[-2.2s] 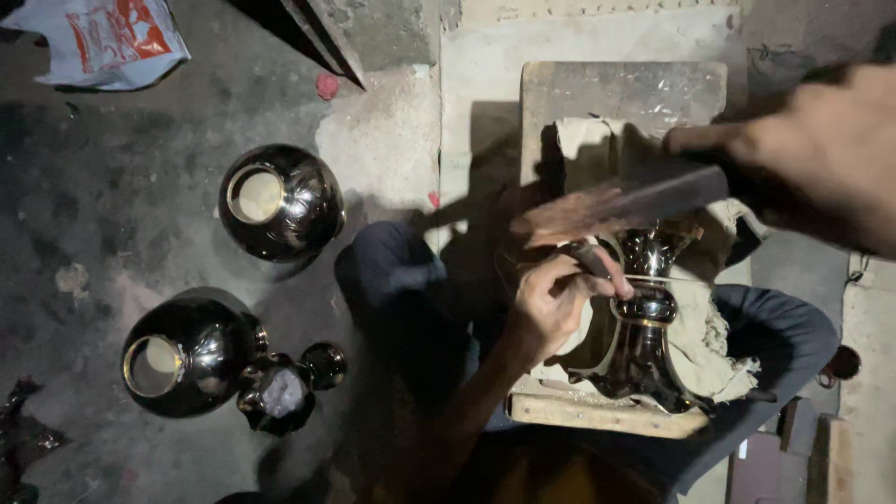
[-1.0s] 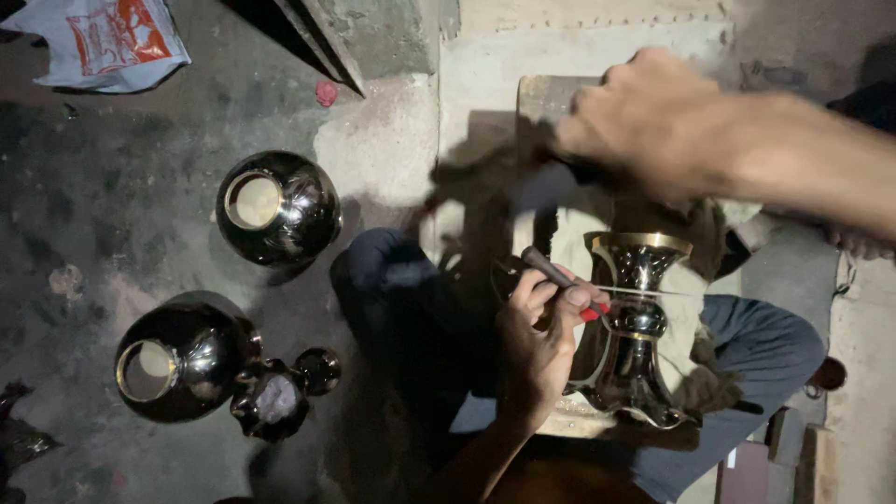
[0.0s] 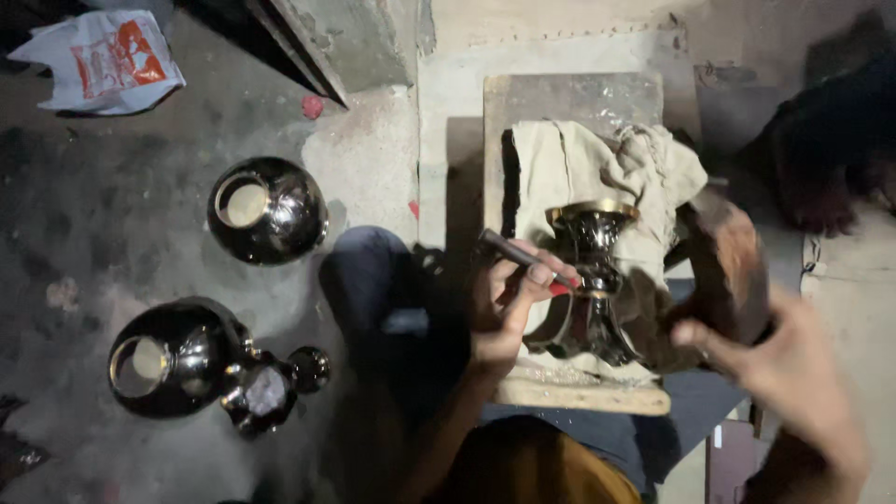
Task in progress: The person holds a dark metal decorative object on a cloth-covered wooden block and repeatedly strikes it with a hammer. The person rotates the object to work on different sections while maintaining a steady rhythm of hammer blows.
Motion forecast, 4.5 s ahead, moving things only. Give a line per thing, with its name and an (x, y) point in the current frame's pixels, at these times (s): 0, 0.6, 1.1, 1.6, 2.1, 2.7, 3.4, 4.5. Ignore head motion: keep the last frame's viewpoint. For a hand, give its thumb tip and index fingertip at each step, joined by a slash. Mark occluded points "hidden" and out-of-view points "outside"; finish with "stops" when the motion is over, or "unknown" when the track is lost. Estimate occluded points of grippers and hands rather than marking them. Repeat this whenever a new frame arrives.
dark metal vase neck with brass rim: (595, 280) (588, 326) (587, 335) (585, 342) (584, 344) (589, 341) (589, 339) (581, 344)
wooden mallet stick: (728, 280) (658, 371) (789, 310) (747, 242) (687, 267) (726, 261) (736, 339) (719, 275)
metal chisel with red band: (524, 260) (514, 302) (585, 317) (611, 309) (613, 316) (612, 316) (635, 345) (600, 323)
left hand: (545, 266)/(550, 265) (536, 311)/(532, 297) (592, 342)/(596, 291) (594, 334)/(609, 285) (595, 334)/(613, 287) (594, 339)/(609, 296) (611, 359)/(640, 328) (587, 333)/(605, 305)
right hand: (683, 338)/(703, 315) (618, 401)/(640, 375) (709, 358)/(733, 362) (709, 303)/(706, 314) (703, 296)/(701, 254) (741, 315)/(706, 245) (749, 373)/(734, 308) (717, 284)/(712, 302)

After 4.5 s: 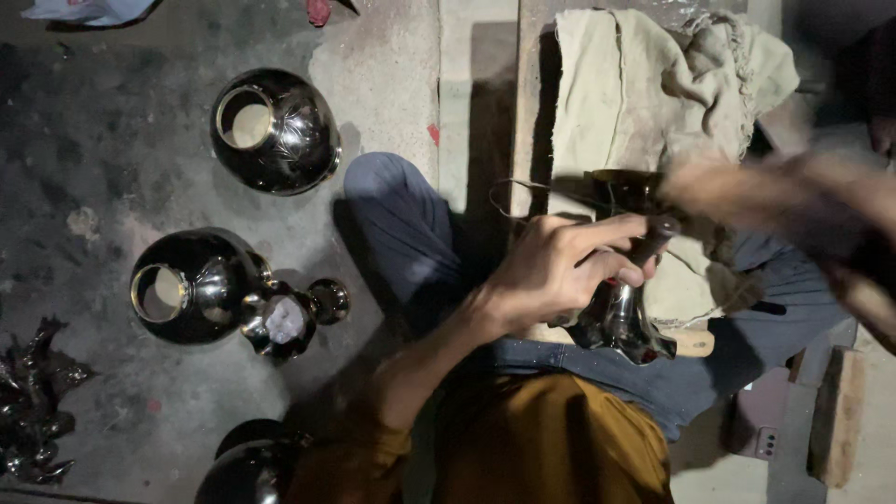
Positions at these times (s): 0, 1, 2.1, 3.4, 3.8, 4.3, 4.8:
dark metal vase neck with brass rim: (623, 273) (625, 256) (639, 256) (642, 260) (645, 263) (642, 264) (636, 259)
wooden mallet stick: (784, 203) (594, 87) (658, 166) (787, 99) (803, 113) (791, 182) (793, 235)
metal chisel with red band: (647, 249) (568, 243) (613, 248) (618, 245) (644, 248) (678, 241) (705, 254)
left hand: (630, 261)/(655, 229) (592, 248)/(582, 253) (620, 264)/(622, 254) (635, 267)/(616, 231) (659, 269)/(643, 229) (664, 268)/(688, 224) (679, 281)/(716, 233)
right hand: (781, 213)/(768, 235) (721, 128)/(617, 60) (774, 225)/(699, 149) (834, 163)/(823, 38) (816, 188)/(831, 62) (841, 250)/(782, 150) (785, 297)/(813, 211)

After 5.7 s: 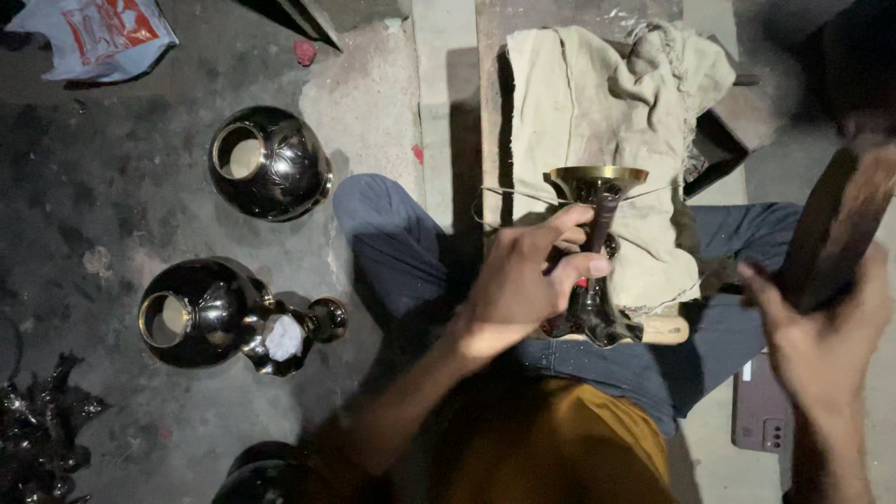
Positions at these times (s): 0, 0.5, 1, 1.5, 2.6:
wooden mallet stick: (840, 224) (713, 113) (664, 178) (746, 146) (744, 261)
metal chisel with red band: (598, 232) (588, 236) (598, 227) (619, 227) (663, 270)
left hand: (602, 258)/(598, 212) (595, 262)/(582, 225) (597, 250)/(598, 210) (613, 253)/(621, 211) (624, 286)/(665, 251)
right hand: (747, 277)/(811, 247) (749, 198)/(735, 93) (767, 225)/(685, 158) (726, 196)/(719, 87) (765, 329)/(779, 246)

